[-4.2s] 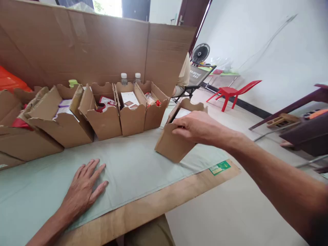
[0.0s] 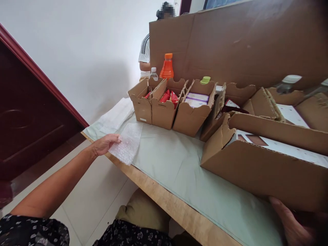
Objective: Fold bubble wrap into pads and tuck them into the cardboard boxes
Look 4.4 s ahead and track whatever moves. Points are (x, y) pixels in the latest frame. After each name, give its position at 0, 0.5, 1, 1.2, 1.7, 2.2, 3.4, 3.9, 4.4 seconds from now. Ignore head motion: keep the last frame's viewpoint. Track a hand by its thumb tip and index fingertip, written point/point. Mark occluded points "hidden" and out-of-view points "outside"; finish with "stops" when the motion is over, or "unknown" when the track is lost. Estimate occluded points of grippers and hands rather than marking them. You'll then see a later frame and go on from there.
long bubble wrap strip: (117, 115) (117, 115) (113, 112) (114, 108) (117, 110) (116, 110) hidden hidden outside
left hand: (122, 141)/(121, 142) (115, 123)/(113, 120) (106, 114)/(108, 114) (111, 116)/(113, 115) (122, 121)/(118, 112) (112, 114)/(112, 119) (119, 119)/(119, 114) (122, 131)/(118, 132) unknown

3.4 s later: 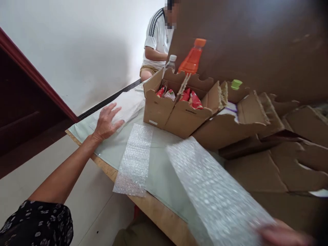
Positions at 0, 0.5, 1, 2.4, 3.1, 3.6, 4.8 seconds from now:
bubble wrap sheet: (135, 159) (126, 158) hidden hidden hidden (113, 124) (113, 124)
left hand: (122, 121)/(122, 112) (129, 141)/(123, 141) unknown

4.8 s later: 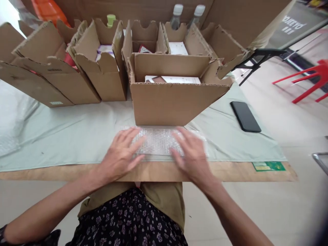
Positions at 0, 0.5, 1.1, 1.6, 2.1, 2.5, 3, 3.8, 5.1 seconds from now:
long bubble wrap strip: (160, 142) (162, 142) (136, 154) (117, 156) (117, 131) (118, 132) (120, 132) (117, 133) (117, 158)
left hand: (139, 151)/(142, 137) (116, 142)/(115, 137) (99, 113)/(104, 109) (110, 163)/(119, 150) (106, 149)/(107, 135) (110, 146)/(113, 135) (109, 146)/(113, 137) (107, 148)/(109, 140) (118, 163)/(120, 153)
right hand: (173, 146)/(171, 132) (213, 146)/(212, 140) (165, 188)/(162, 164) (130, 200)/(124, 189) (125, 152)/(132, 135) (127, 157)/(121, 152) (126, 159)/(123, 150) (125, 153)/(119, 148) (126, 162)/(131, 135)

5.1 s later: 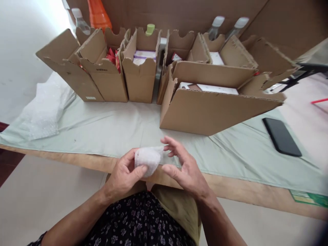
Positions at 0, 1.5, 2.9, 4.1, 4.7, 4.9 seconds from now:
cardboard box with white carton: (211, 100) (206, 108) (206, 112) (302, 129) (301, 113) (292, 104)
long bubble wrap strip: (149, 159) (181, 94) (159, 102) hidden hidden hidden
left hand: (148, 164)/(150, 155) (175, 113)/(172, 84) (166, 156)/(157, 125) (288, 212)/(307, 173) (206, 151)/(216, 146) (206, 151)/(215, 146)
right hand: (159, 165)/(162, 139) (186, 90)/(177, 97) (249, 158)/(249, 138) outside (310, 138)/(307, 127) (306, 124)/(304, 113)

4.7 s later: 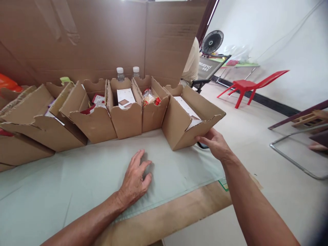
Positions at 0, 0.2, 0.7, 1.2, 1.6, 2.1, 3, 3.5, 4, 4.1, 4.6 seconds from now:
cardboard box with white carton: (190, 118) (184, 112) (179, 103) (172, 101) stops
cardboard box with red snack bag: (152, 104) (152, 104) (152, 104) (149, 103) (167, 140) (206, 194) (102, 137) (91, 141) (76, 147) stops
bubble wrap sheet: outside outside outside outside outside outside outside outside outside (5, 243) (84, 219)
left hand: (146, 174)/(152, 165) (145, 174)/(152, 166) (146, 174)/(152, 167) (146, 174)/(152, 167) (132, 162)/(126, 141) (147, 204)/(148, 160) (66, 178)/(49, 153) outside outside (33, 242)/(50, 230) (27, 217)/(36, 196)
right hand: (194, 137)/(194, 127) (189, 127)/(189, 118) (180, 118)/(181, 116) (157, 113)/(153, 102) (197, 169)/(190, 169) (219, 231)/(222, 208) (125, 155)/(132, 150) unknown

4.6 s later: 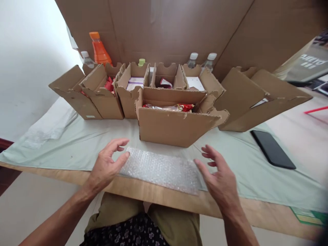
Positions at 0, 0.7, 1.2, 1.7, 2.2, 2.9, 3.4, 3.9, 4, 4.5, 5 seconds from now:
cardboard box with red snack bag: (172, 118) (171, 130) (158, 115) stops
bubble wrap sheet: (160, 171) (165, 172) (165, 172) (160, 169) (159, 169) (158, 182) (178, 173) (180, 175) (179, 174) (175, 167) (176, 183)
left hand: (129, 152)/(130, 142) (138, 154)/(141, 149) (124, 147)/(120, 129) (134, 174)/(139, 168) (135, 169)/(142, 161) (133, 168)/(132, 170) (136, 186)/(144, 188) (143, 174)/(146, 176) (145, 169)/(145, 171) (146, 156)/(143, 149) (140, 160)/(139, 161)
right hand: (194, 158)/(200, 145) (188, 149)/(188, 147) (199, 149)/(200, 140) (200, 176)/(193, 172) (188, 168)/(187, 172) (199, 192)/(193, 189) (233, 218)/(235, 217) (224, 201)/(223, 202) (222, 197)/(223, 198) (207, 169)/(215, 161) (204, 191)/(206, 184)

